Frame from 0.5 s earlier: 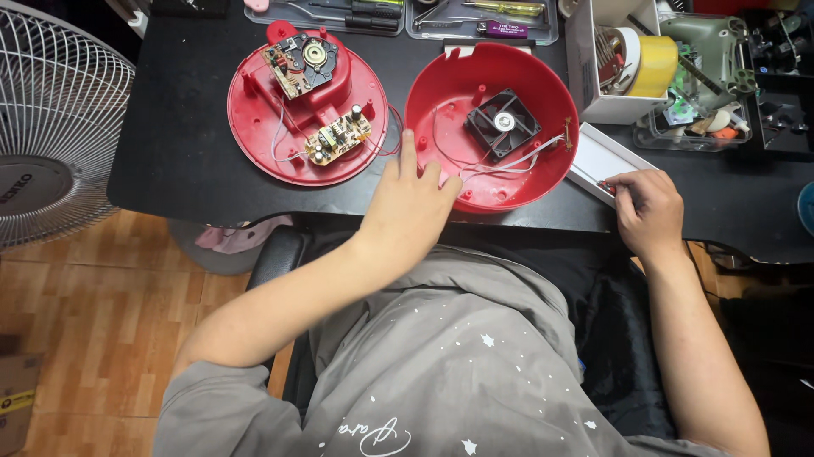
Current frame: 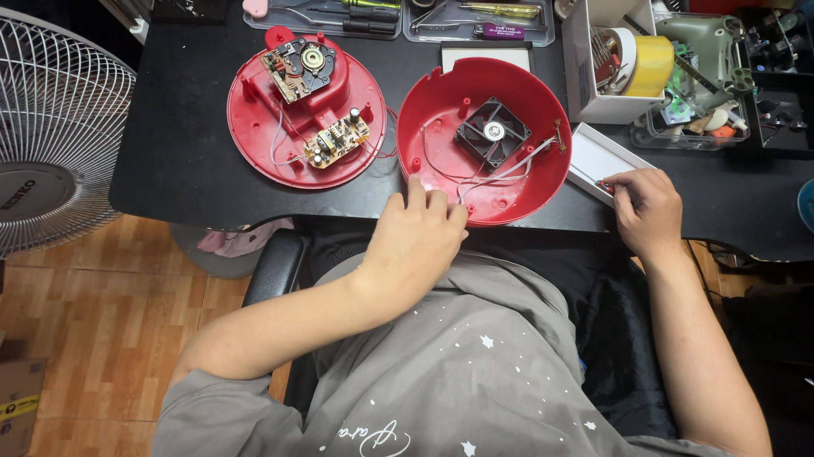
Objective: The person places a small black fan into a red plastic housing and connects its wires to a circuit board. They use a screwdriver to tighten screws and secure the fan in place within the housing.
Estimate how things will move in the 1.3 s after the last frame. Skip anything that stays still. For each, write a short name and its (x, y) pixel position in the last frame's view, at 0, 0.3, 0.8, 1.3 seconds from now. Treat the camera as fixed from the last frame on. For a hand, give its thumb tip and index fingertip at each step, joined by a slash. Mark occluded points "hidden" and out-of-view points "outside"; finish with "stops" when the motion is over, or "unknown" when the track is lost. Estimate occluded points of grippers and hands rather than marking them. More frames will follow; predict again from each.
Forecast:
red plastic bowl-shaped housing with black fan: (483, 141) (473, 159) (442, 170) (442, 170)
left hand: (463, 231)/(446, 218) (459, 246)/(434, 233) (375, 53)/(377, 53) (370, 49)/(376, 46)
right hand: (623, 187)/(605, 185) (624, 193)/(603, 190) (615, 172)/(593, 172) (611, 172)/(590, 174)

